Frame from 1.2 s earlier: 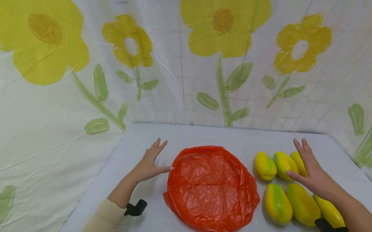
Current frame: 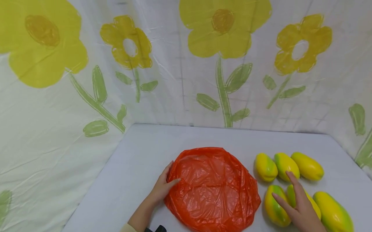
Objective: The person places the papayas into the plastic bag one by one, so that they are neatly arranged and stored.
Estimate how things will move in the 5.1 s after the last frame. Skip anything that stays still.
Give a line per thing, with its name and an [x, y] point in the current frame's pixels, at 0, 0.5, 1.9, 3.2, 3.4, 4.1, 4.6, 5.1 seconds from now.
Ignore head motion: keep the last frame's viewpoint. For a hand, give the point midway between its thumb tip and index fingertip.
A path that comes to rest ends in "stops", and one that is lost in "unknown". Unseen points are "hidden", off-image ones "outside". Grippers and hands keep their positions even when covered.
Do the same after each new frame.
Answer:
yellow-green papaya: [277, 206] [275, 204] [272, 199] [225, 163] [214, 160] [193, 163] [187, 167] [186, 169]
right hand: [278, 181] [271, 185] [267, 186] [221, 154] [211, 152] [188, 156] [182, 160] [182, 162]

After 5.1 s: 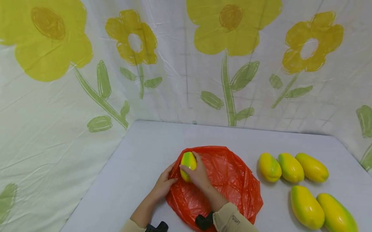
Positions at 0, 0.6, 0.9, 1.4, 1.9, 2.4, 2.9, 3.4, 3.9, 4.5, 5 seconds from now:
yellow-green papaya: [270, 167] [270, 167] [270, 167] [270, 167] [270, 167] [270, 167] [270, 167] [270, 167] [268, 165] [265, 163] [262, 163]
right hand: [184, 159] [185, 160] [184, 160] [189, 157] [202, 150] [230, 148] [258, 150] [266, 154] [264, 157] [263, 158] [260, 160]

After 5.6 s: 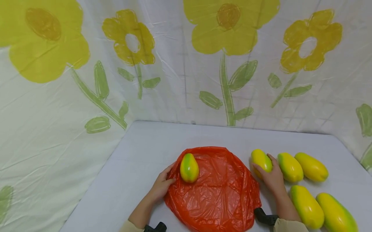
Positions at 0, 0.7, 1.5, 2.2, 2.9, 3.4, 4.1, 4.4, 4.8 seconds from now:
yellow-green papaya: [262, 163] [259, 155] [227, 153] [209, 160] [205, 163] stops
right hand: [261, 159] [258, 151] [226, 148] [206, 155] [202, 158] [203, 159] [203, 157] [211, 155] [225, 158]

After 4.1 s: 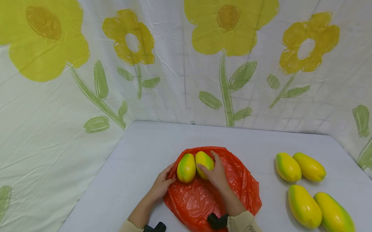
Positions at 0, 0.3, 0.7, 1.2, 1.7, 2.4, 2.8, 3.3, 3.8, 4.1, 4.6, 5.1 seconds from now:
yellow-green papaya: [305, 206] [305, 206] [305, 206] [305, 206] [305, 206] [305, 206] [301, 205] [293, 203] [294, 203] [294, 204] [293, 202] [283, 185]
right hand: [203, 157] [210, 155] [224, 158] [255, 165] [294, 182] [303, 198] [298, 195] [290, 196] [291, 197] [291, 197] [291, 195] [281, 176]

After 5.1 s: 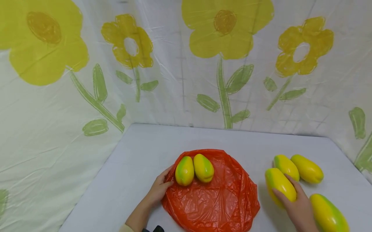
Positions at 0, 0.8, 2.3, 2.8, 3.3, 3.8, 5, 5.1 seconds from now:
yellow-green papaya: [281, 188] [237, 160] [221, 163] [220, 164] [220, 165] [221, 165] [224, 167] [224, 167]
right hand: [279, 178] [235, 153] [218, 158] [218, 160] [217, 160] [217, 159] [270, 150] [275, 151]

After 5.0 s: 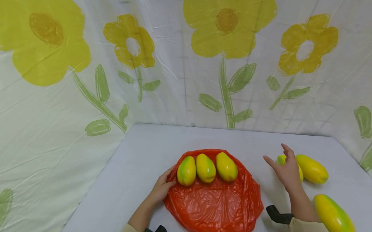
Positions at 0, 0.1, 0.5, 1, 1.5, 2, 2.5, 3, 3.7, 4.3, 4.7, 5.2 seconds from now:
yellow-green papaya: [289, 169] [289, 169] [289, 169] [289, 169] [286, 167] [282, 166] [284, 167] [284, 167] [284, 167] [281, 161] [277, 159] [255, 166]
right hand: [273, 150] [279, 151] [291, 154] [289, 159] [287, 160] [281, 161] [283, 161] [285, 162] [286, 161] [281, 156] [276, 154] [253, 160]

